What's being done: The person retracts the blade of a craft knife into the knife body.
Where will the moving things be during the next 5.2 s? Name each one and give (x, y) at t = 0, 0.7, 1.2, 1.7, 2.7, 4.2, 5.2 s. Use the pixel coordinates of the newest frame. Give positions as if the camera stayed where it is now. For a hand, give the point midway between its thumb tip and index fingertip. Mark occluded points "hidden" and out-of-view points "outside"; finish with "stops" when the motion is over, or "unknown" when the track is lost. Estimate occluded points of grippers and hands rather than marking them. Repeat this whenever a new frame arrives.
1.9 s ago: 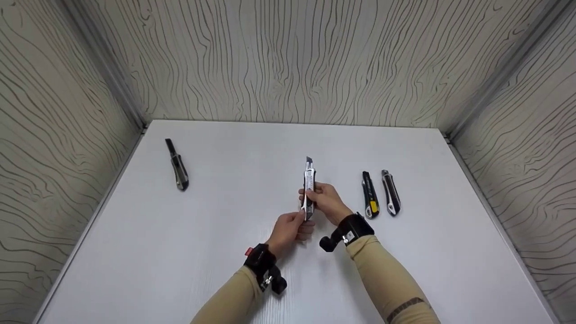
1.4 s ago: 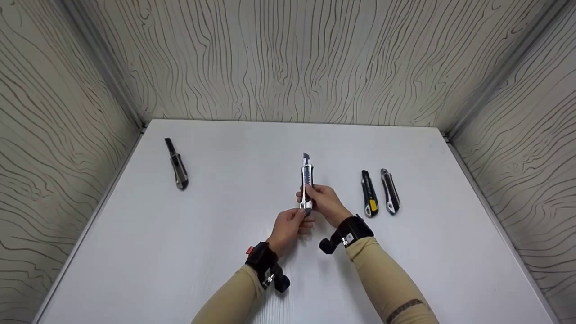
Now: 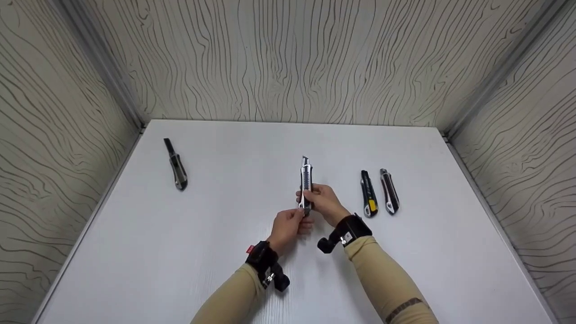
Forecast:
silver and black craft knife: (306, 188) (306, 188) (305, 188) (304, 188) (306, 190) (347, 191) (343, 195)
left hand: (313, 220) (313, 220) (312, 220) (312, 220) (313, 222) (354, 226) (333, 219)
right hand: (309, 198) (309, 199) (308, 200) (307, 201) (310, 202) (354, 203) (351, 205)

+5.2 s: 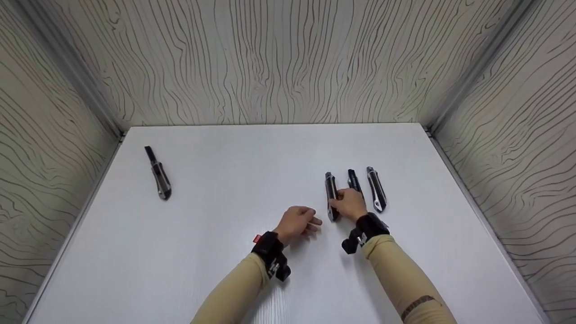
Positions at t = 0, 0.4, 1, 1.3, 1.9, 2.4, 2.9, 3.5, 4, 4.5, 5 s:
silver and black craft knife with dark blade: (160, 178) (160, 178) (160, 178) (160, 178) (160, 178) (160, 178) (160, 176) (160, 175) (161, 175) (166, 174) (187, 169)
left hand: (322, 220) (317, 219) (309, 218) (299, 213) (239, 207) (182, 205) (175, 203) (175, 200) (176, 200) (180, 200) (200, 195)
right hand: (339, 205) (340, 208) (344, 203) (341, 196) (294, 203) (262, 211) (260, 211) (262, 210) (264, 209) (267, 210) (273, 208)

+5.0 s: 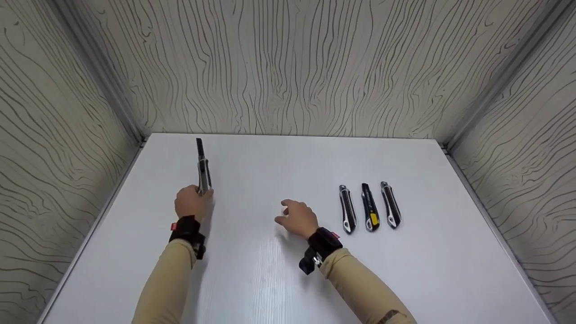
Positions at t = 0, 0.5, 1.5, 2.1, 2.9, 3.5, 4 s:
silver and black craft knife with dark blade: (204, 176) (253, 180) (316, 201) (315, 204) (313, 207) stops
left hand: (215, 201) (262, 204) (320, 226) (320, 228) (317, 234) (319, 238) (319, 239)
right hand: (286, 219) (300, 211) (324, 196) (321, 197) (317, 198) stops

